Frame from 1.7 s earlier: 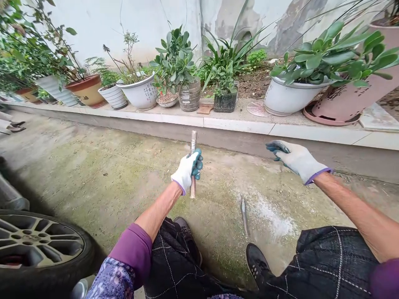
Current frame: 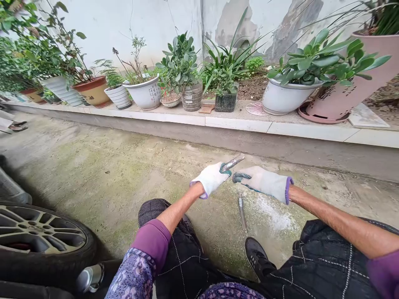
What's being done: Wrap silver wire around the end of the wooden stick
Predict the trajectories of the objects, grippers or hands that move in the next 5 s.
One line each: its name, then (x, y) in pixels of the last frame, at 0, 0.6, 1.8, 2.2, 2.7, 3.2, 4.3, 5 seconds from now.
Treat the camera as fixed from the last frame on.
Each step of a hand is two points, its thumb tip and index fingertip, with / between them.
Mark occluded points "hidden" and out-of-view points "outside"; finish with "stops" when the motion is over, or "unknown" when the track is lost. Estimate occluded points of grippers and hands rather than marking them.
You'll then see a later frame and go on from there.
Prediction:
wooden stick with silver-wrapped end: (221, 170) (224, 163) (222, 164) (224, 170) (222, 166) (222, 171) (214, 174) (212, 171)
left hand: (229, 174)/(227, 173) (232, 169)/(232, 167) (225, 165)/(224, 165) (227, 173)/(229, 172) (227, 168)/(226, 169) (230, 176)/(231, 175) (217, 177)/(221, 176) (218, 171)/(218, 173)
right hand: (238, 180)/(234, 184) (247, 171)/(238, 174) (236, 175)/(232, 177) (245, 164)/(242, 167) (242, 173)/(242, 178) (245, 166)/(239, 169) (242, 170)/(241, 173) (234, 178)/(236, 181)

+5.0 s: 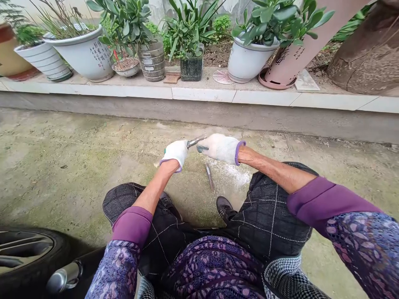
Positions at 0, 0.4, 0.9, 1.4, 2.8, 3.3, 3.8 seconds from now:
wooden stick with silver-wrapped end: (181, 149) (192, 147) (184, 145) (190, 145) (174, 134) (185, 144) (175, 144)
left hand: (187, 147)/(188, 149) (199, 149)/(201, 148) (188, 130)/(195, 128) (197, 131)/(196, 131) (181, 136)/(180, 138) (190, 145)/(192, 142) (177, 144)/(179, 144)
right hand: (201, 152)/(203, 155) (212, 136)/(207, 140) (206, 140)/(200, 144) (201, 137)/(193, 127) (200, 141)/(197, 144) (206, 129)/(203, 131) (199, 141)/(197, 144)

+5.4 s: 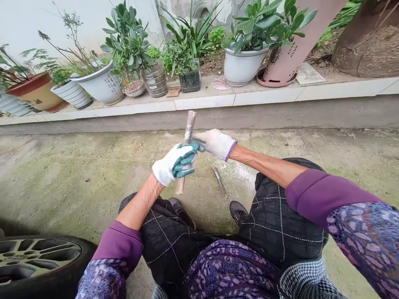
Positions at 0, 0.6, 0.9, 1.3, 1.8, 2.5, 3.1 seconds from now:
wooden stick with silver-wrapped end: (186, 152) (187, 165) (198, 172) (198, 171) (191, 152) (187, 156) (195, 168)
left hand: (200, 147)/(202, 151) (192, 166)/(194, 167) (200, 175)/(202, 174) (201, 176)/(201, 177) (195, 152)/(195, 154) (199, 158)/(199, 160) (204, 175)/(202, 172)
right hand: (198, 143)/(197, 142) (209, 164)/(207, 167) (208, 169)/(209, 171) (205, 168)/(207, 169) (208, 159)/(207, 160) (199, 150)/(201, 154) (214, 160)/(214, 164)

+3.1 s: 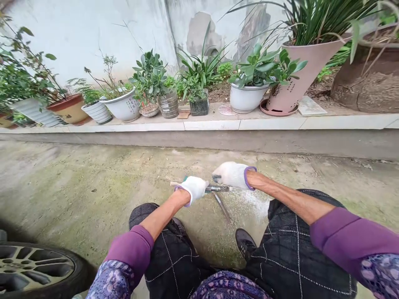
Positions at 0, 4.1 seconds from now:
wooden stick with silver-wrapped end: (201, 187) (166, 168)
left hand: (209, 195)/(207, 192) (164, 152)/(169, 159)
right hand: (220, 181)/(219, 185) (234, 144)/(234, 147)

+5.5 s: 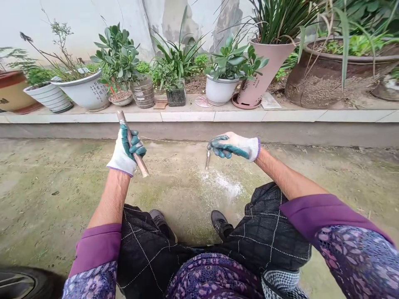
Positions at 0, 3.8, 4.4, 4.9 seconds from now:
wooden stick with silver-wrapped end: (132, 144) hidden (166, 156) (168, 148)
thin silver wire: hidden (163, 186) (179, 161) (178, 150)
right hand: (210, 147)/(210, 151) (232, 140)/(226, 137) (174, 166)/(171, 162) (176, 157)/(178, 153)

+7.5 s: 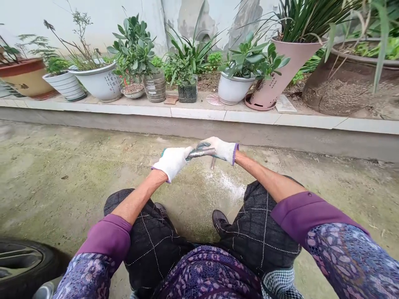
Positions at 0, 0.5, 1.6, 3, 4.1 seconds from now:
wooden stick with silver-wrapped end: (186, 155) (176, 155) (179, 158) (174, 151) (182, 152)
thin silver wire: (198, 149) (188, 154) (189, 158) (187, 149) (197, 148)
left hand: (188, 158)/(188, 155) (178, 154)/(179, 154) (180, 158)/(180, 158) (180, 152)/(181, 152) (187, 153)/(187, 148)
right hand: (200, 151)/(197, 154) (190, 159)/(190, 162) (192, 164)/(193, 165) (191, 152)/(189, 156) (195, 149)/(201, 151)

